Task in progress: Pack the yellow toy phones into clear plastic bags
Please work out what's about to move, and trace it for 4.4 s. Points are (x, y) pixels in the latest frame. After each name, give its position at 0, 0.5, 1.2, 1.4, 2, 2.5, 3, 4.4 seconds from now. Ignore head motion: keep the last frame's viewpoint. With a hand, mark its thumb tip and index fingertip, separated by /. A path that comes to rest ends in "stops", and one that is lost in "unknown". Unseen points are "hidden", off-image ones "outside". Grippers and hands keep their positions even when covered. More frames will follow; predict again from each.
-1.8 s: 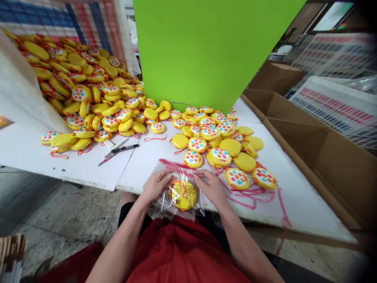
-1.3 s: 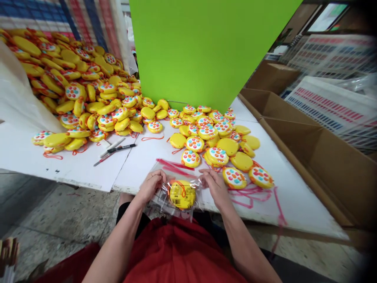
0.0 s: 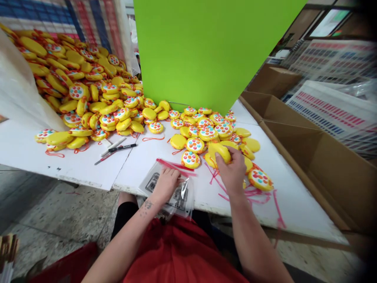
yellow toy phone: (219, 153) (184, 161) (180, 179) (179, 197) (183, 195) (183, 194) (181, 193) (206, 180)
clear plastic bag: (176, 191) (176, 195) (177, 194) (178, 196) (181, 199) (183, 194) (180, 194) (207, 181)
left hand: (184, 180)/(181, 177) (184, 180)/(182, 180) (180, 175)/(179, 176) (182, 176)/(180, 177) (176, 175)/(180, 172) (171, 175)/(176, 172) (174, 174)/(173, 177) (168, 178)/(166, 174)
right hand: (217, 155)/(223, 148) (189, 164)/(194, 151) (193, 174)/(190, 166) (192, 170)/(190, 162) (185, 173)/(183, 158) (217, 175)/(214, 172) (244, 192)/(238, 183) (231, 171)/(226, 178)

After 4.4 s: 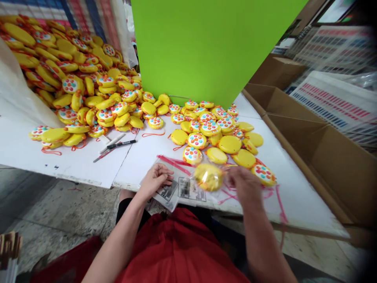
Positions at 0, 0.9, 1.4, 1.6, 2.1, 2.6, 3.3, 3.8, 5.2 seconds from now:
yellow toy phone: hidden (239, 174) (250, 171) (255, 169) (204, 169) (179, 172) (178, 180) (180, 195) (182, 194)
clear plastic bag: (164, 189) (164, 189) (164, 189) (165, 189) (172, 194) (171, 194) (172, 193) (179, 195) (182, 195)
left hand: (169, 175)/(167, 171) (188, 173)/(185, 171) (189, 173)/(186, 170) (184, 171)/(185, 172) (171, 176)/(175, 171) (175, 178)/(176, 178) (178, 176)/(175, 178) (171, 171)/(170, 171) (172, 171)/(172, 173)
right hand: (235, 168)/(229, 175) (235, 179)/(239, 163) (243, 175)/(258, 163) (246, 173)/(261, 161) (203, 179)/(208, 164) (182, 166)/(179, 159) (189, 172)/(185, 162) (199, 167)/(197, 156) (195, 173)/(194, 172)

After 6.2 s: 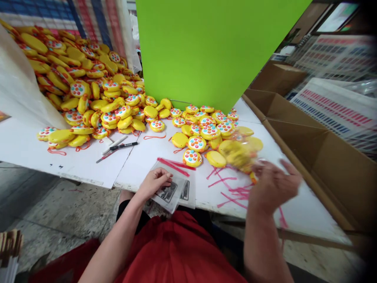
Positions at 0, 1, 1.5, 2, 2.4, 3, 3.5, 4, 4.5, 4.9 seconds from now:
yellow toy phone: (216, 159) (211, 166) (192, 157) (182, 157) (178, 163) (178, 174) (176, 190) (183, 189) (183, 192) (178, 192)
left hand: (171, 175)/(168, 177) (178, 175)/(175, 174) (179, 176)/(181, 173) (183, 180)/(183, 182) (182, 176)/(179, 174) (179, 174)/(176, 175) (169, 166)/(163, 156) (174, 169)/(176, 169) (179, 175)/(184, 166) (166, 170)/(169, 170)
right hand: (262, 165)/(276, 160) (207, 164)/(216, 155) (196, 157)/(200, 149) (185, 156)/(190, 152) (180, 161)/(180, 157) (188, 170)/(182, 164) (196, 167)/(195, 159) (195, 169)/(193, 159) (185, 165)/(180, 156) (237, 177)/(235, 177)

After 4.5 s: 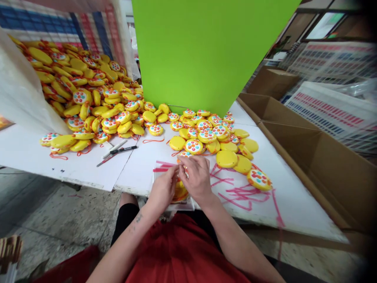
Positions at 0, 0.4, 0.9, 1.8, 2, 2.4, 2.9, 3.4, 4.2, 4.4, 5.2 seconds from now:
yellow toy phone: (180, 191) (177, 192) (176, 192) (175, 190) (177, 189) (296, 142) hidden hidden hidden hidden hidden
yellow toy phone: (227, 159) (227, 159) (227, 159) (227, 159) (227, 159) (227, 159) (221, 161) (212, 166) (184, 165) (179, 170) (171, 201)
clear plastic bag: (179, 190) (176, 191) (176, 192) (175, 191) (177, 191) (298, 142) hidden hidden hidden hidden hidden
left hand: (177, 176)/(181, 167) (165, 172)/(167, 171) (170, 174)/(167, 177) (162, 176)/(161, 179) (167, 174)/(166, 170) (172, 183)/(172, 177) (178, 184)/(175, 177) (181, 185)/(178, 184) (180, 183)/(179, 184) (180, 183)/(179, 182) (179, 178)/(177, 182)
right hand: (182, 166)/(177, 157) (234, 178)/(232, 177) (194, 173)/(194, 173) (197, 179)/(191, 179) (196, 179)/(192, 179) (275, 161)/(300, 152) (222, 161)/(231, 146) (209, 169)/(217, 155) (186, 165)/(192, 159) (181, 170)/(183, 163) (187, 174)/(183, 163)

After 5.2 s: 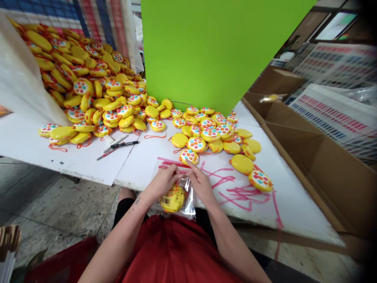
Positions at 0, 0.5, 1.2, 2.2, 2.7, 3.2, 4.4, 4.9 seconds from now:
yellow toy phone: (173, 198) (178, 193) (185, 201) (180, 194) (181, 193) (181, 192) hidden hidden
yellow toy phone: (260, 180) (260, 180) (260, 180) (260, 180) (260, 180) (260, 180) hidden (216, 165)
clear plastic bag: (177, 195) (178, 190) (183, 200) (180, 193) (181, 192) (181, 192) hidden hidden
left hand: (181, 176)/(179, 179) (172, 171)/(171, 175) (181, 179)/(188, 176) (173, 174)/(173, 174) (169, 178)/(171, 179) (174, 175)/(173, 170) (180, 182)/(178, 177) (181, 179)/(181, 171)
right hand: (190, 171)/(185, 160) (197, 169)/(195, 156) (188, 168)/(183, 158) (191, 174)/(190, 175) (200, 177)/(198, 177) (200, 177)/(197, 177) unknown

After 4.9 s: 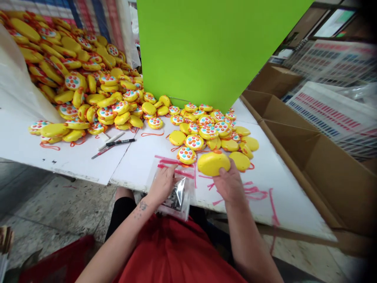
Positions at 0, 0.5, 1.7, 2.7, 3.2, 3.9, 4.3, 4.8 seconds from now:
yellow toy phone: (214, 164) (181, 173) (179, 192) (180, 192) (180, 194) (180, 193) stops
clear plastic bag: (176, 194) (175, 196) (178, 189) (181, 189) (179, 192) (181, 191) stops
left hand: (179, 178)/(178, 170) (179, 181)/(178, 180) (171, 170)/(171, 174) (171, 172)/(173, 170) (171, 173)/(174, 171) (173, 173)/(173, 175) (172, 173)/(174, 172) (166, 177)/(168, 180)
right hand: (222, 165)/(220, 154) (183, 169)/(182, 165) (198, 167)/(196, 161) (228, 171)/(225, 169) (178, 161)/(179, 162) (231, 169)/(234, 163) (193, 174)/(192, 175) (203, 176)/(199, 176)

